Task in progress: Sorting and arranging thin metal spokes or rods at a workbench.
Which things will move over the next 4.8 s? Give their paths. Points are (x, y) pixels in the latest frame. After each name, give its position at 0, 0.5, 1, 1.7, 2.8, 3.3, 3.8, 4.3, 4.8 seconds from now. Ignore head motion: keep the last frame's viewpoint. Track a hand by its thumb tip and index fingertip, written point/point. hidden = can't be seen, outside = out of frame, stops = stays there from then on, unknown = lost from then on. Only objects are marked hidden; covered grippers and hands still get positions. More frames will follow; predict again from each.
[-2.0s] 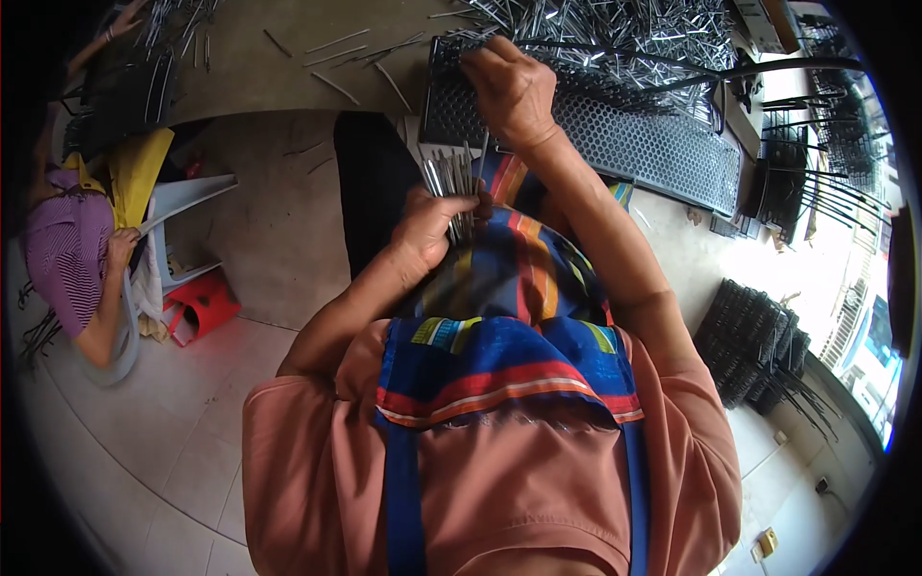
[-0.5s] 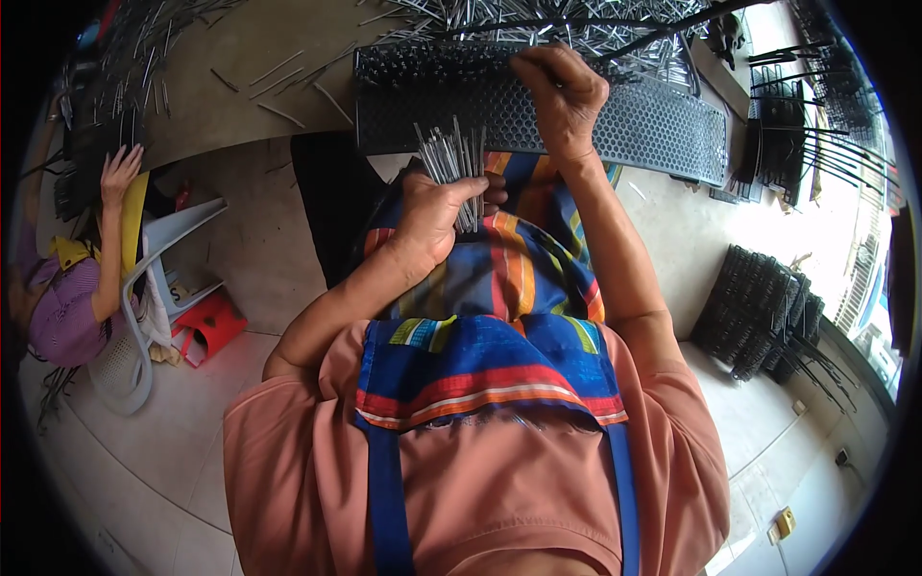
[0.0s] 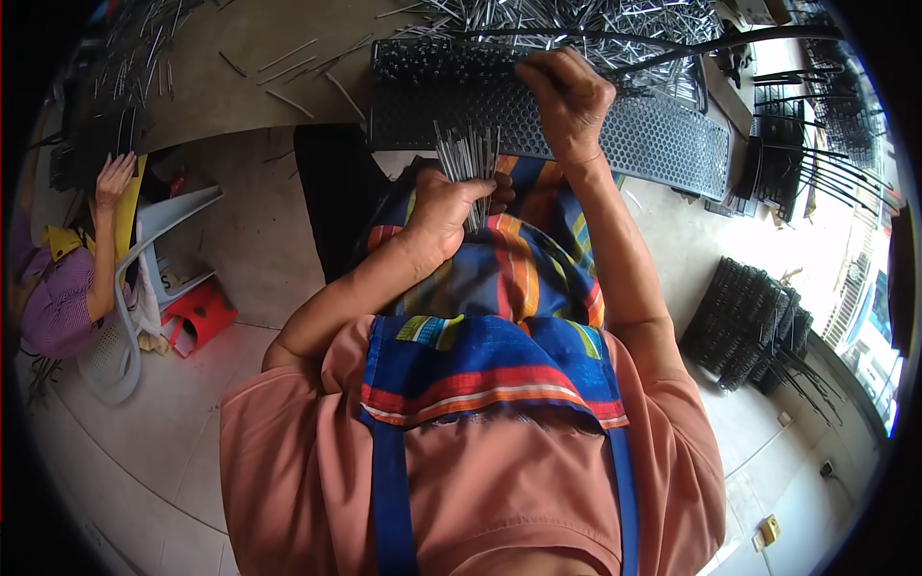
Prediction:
bundle of thin metal rods: (470, 170) (467, 161) (472, 161) (481, 156) (487, 153) (483, 160) (485, 158) (484, 167) (489, 160)
left hand: (495, 182)/(500, 173) (491, 169)/(496, 158) (495, 171)/(501, 159) (511, 166)/(513, 155) (516, 167)/(520, 158) (505, 176)/(511, 167) (512, 171)/(514, 166) (505, 171)/(510, 165) (514, 166)/(519, 164)
right hand: (524, 69)/(528, 63) (524, 68)/(527, 60) (527, 67)/(531, 60) (523, 125)/(524, 127) (521, 134)/(524, 136) (572, 77)/(577, 74) (553, 94)/(557, 84) (592, 91)/(598, 88) (573, 89)/(578, 82)

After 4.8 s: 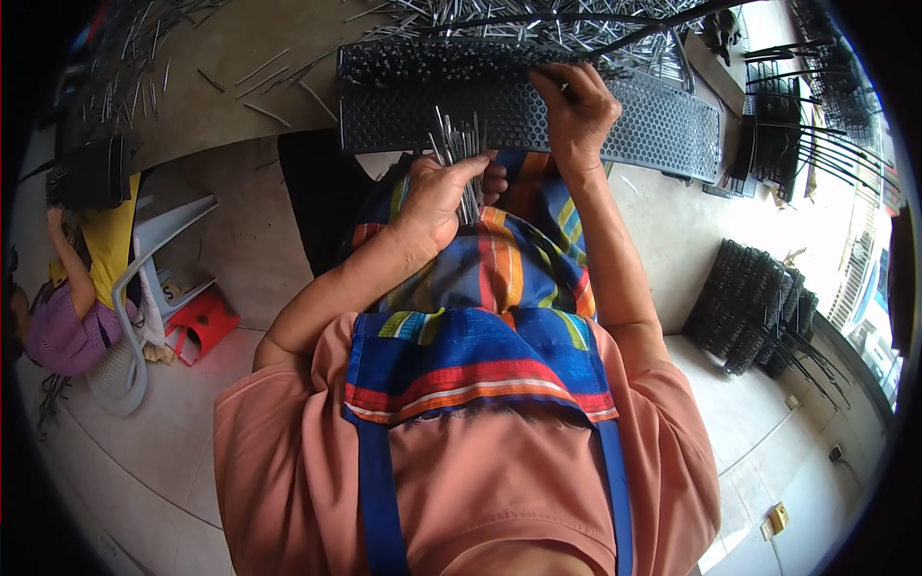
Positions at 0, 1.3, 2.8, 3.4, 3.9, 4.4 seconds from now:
left hand: (487, 160)/(494, 157) (469, 172)/(477, 156) (471, 170)/(478, 165) (471, 179)/(477, 165) (479, 163)/(487, 152) (480, 160)/(488, 151)
right hand: (544, 77)/(549, 68) (511, 71)/(516, 65) (543, 75)/(551, 72) (511, 83)/(513, 74) stops

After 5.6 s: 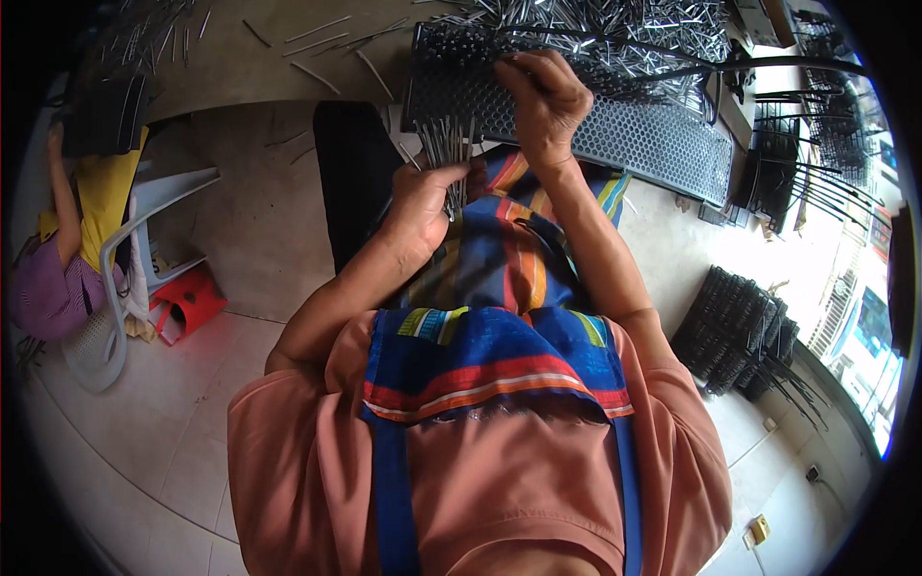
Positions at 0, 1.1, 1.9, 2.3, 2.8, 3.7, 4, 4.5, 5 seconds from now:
bundle of thin metal rods: (448, 158) (415, 150) (419, 169) (418, 160) (418, 157) (416, 145) (413, 144) stops
left hand: (469, 165)/(474, 156) (441, 145)/(448, 138) (440, 174)/(447, 164) (439, 164)/(444, 155) (439, 161)/(442, 150) (437, 147)/(439, 137) (432, 146)/(437, 136) stops
right hand: (504, 70)/(509, 63) (459, 99)/(462, 96) (464, 49)/(470, 43) (458, 46)/(462, 40) (458, 49)/(463, 40) (437, 64)/(438, 53) (433, 55)/(435, 47) (434, 61)/(435, 47) (448, 60)/(445, 50)

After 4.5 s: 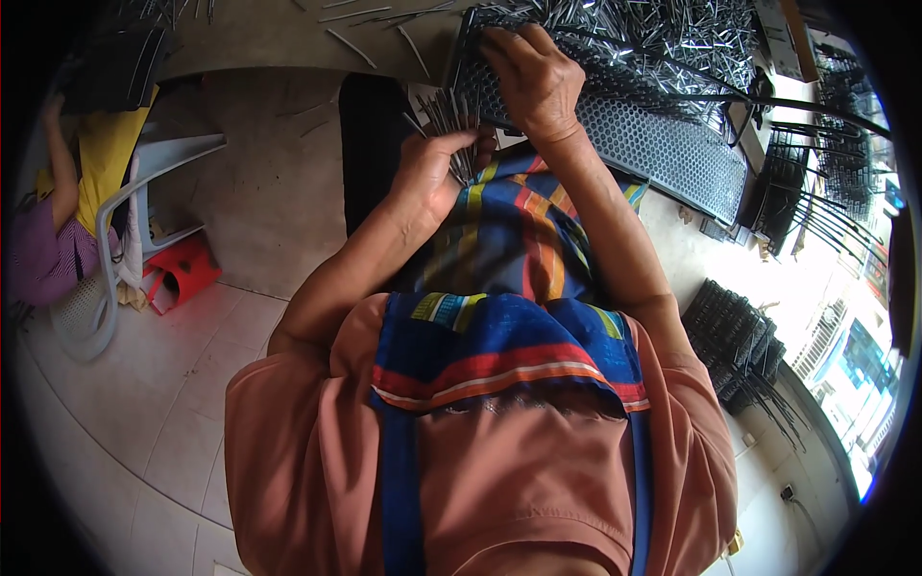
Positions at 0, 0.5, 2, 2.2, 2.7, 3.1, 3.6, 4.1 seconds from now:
bundle of thin metal rods: (452, 127) (447, 126) (476, 160) (473, 154) (478, 144) (485, 141) (502, 141) (508, 143)
left hand: (473, 132)/(477, 122) (469, 132)/(474, 122) (489, 174)/(500, 159) (494, 164)/(501, 152) (496, 151)/(503, 140) (504, 144)/(511, 138) (516, 151)/(522, 143) (521, 149)/(526, 143)
right hand: (490, 48)/(493, 35) (504, 50)/(502, 39) (541, 48)/(548, 45) (535, 48)/(544, 44) (519, 63)/(527, 56) (541, 106)/(541, 105) (577, 71)/(584, 67) (564, 78)/(568, 71)

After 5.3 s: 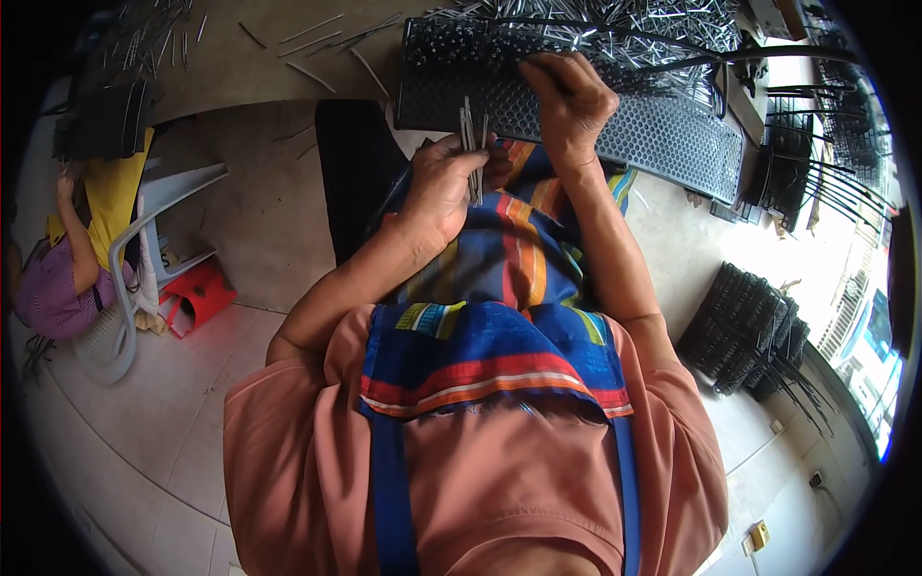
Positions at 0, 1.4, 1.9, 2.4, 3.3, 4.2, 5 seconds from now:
bundle of thin metal rods: (473, 144) (471, 145) (475, 142) (514, 152) (496, 147) (528, 158) hidden
left hand: (484, 155)/(493, 140) (480, 158)/(486, 145) (485, 152)/(493, 136) (518, 157)/(536, 153) (500, 154)/(512, 146) (543, 138)/(555, 146) (520, 133)/(529, 127)
right hand: (530, 68)/(534, 59) (505, 66)/(508, 61) (512, 78)/(520, 70) (524, 130)/(526, 135) (540, 74)/(546, 68) (549, 111)/(548, 115) (561, 84)/(566, 78)

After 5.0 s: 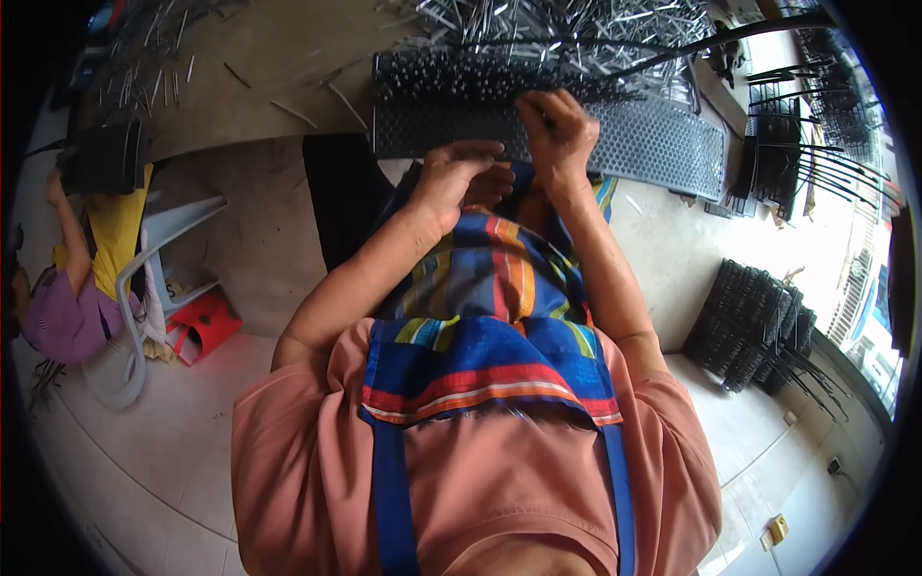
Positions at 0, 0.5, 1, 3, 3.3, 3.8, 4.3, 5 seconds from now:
left hand: (491, 157)/(500, 150) outside outside outside outside outside outside (371, 4)/(367, 8)
right hand: (525, 104)/(529, 98) (537, 139)/(544, 135) (531, 144)/(539, 138) outside outside outside outside outside

